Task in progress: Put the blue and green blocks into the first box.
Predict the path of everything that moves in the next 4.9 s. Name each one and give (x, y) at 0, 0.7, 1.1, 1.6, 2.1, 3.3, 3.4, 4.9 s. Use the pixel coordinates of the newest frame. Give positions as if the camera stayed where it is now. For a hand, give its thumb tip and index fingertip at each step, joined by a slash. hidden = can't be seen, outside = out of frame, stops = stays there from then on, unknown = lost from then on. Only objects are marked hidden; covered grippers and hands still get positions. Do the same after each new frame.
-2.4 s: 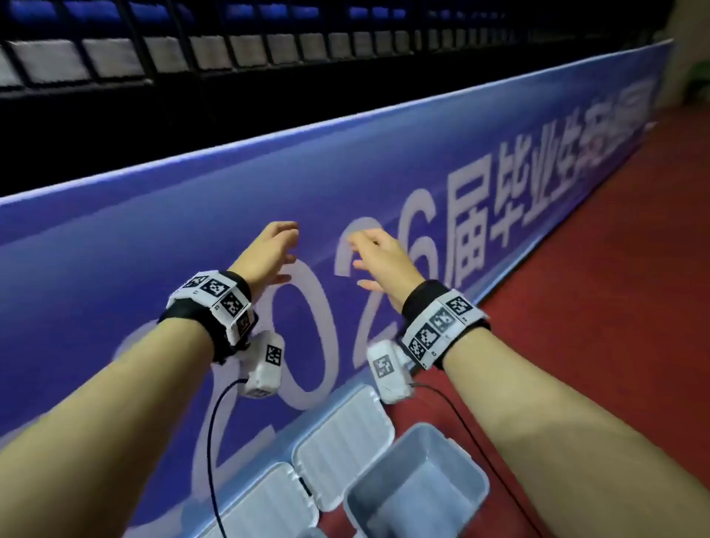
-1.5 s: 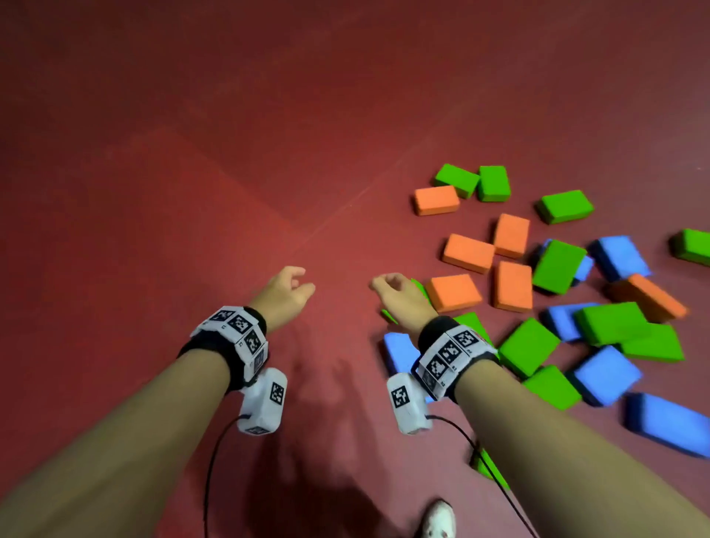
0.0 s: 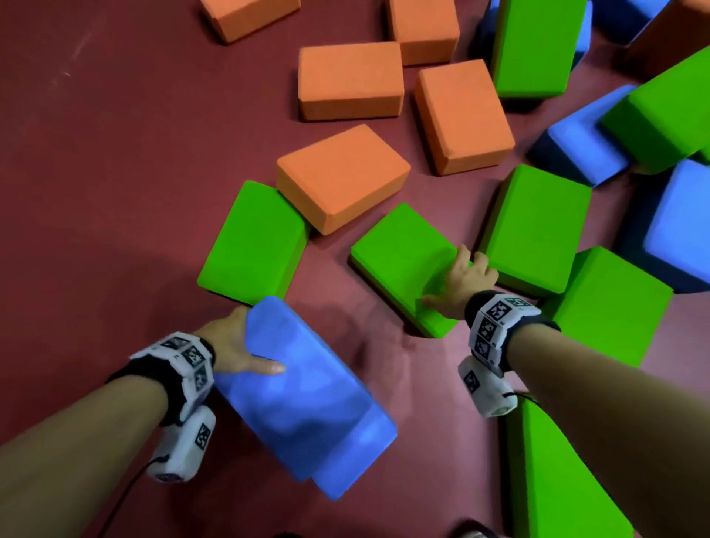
blue foam block: (294, 383) (315, 374) (648, 270) hidden hidden hidden hidden hidden
green foam block: (408, 266) (395, 291) outside hidden hidden hidden hidden hidden
left hand: (284, 368)/(257, 320) (313, 354)/(270, 311) (585, 306)/(553, 170) unknown
right hand: (420, 299)/(467, 247) (404, 338)/(455, 311) outside unknown

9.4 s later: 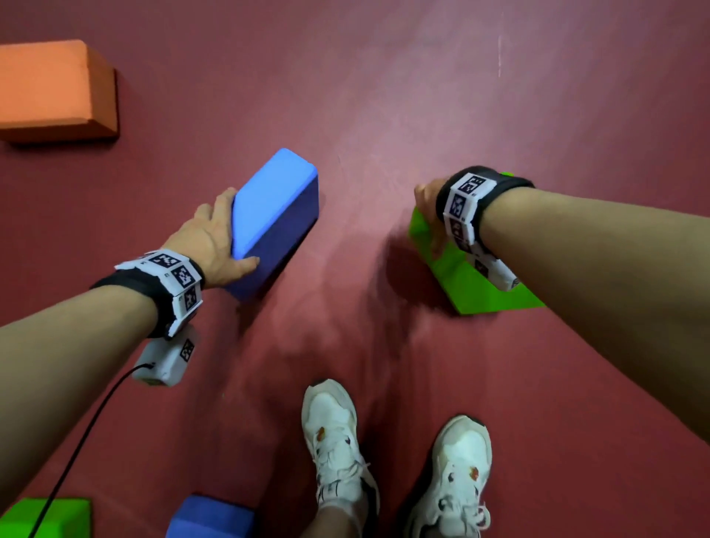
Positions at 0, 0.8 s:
blue foam block: (270, 220) outside
green foam block: (475, 257) outside

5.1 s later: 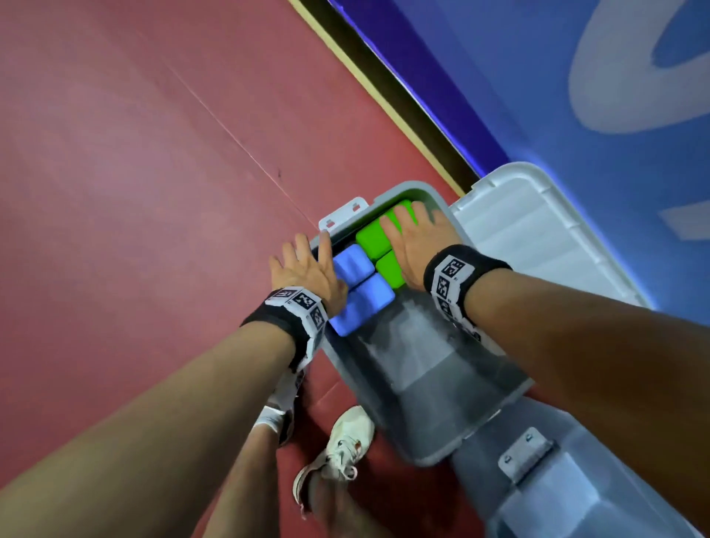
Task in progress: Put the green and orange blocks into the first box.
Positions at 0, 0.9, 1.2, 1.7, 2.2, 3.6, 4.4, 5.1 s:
left hand: (343, 278)/(322, 229) outside outside outside outside outside outside outside
right hand: (409, 262)/(390, 218) outside outside outside outside outside outside outside

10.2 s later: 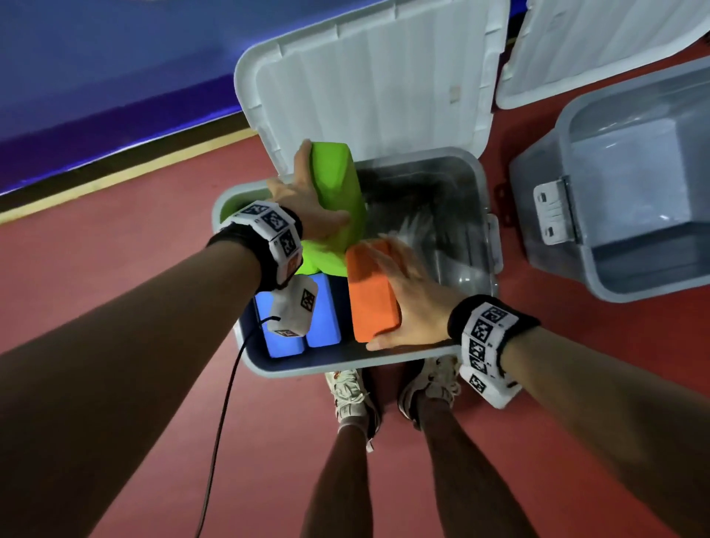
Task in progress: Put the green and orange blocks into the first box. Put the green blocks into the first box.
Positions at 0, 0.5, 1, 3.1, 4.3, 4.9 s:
green foam block: (333, 206) (324, 220) (328, 218) (330, 227) (395, 246) hidden
orange foam block: (375, 292) (362, 302) (359, 308) (342, 302) (387, 341) hidden
left hand: (351, 222)/(312, 142) (350, 248)/(294, 184) (352, 233)/(309, 214) (327, 250)/(304, 252) (496, 293)/(471, 288) outside
right hand: (374, 345)/(366, 245) (352, 293)/(401, 257) (349, 290)/(378, 265) (346, 245)/(356, 257) (527, 346)/(512, 350) outside

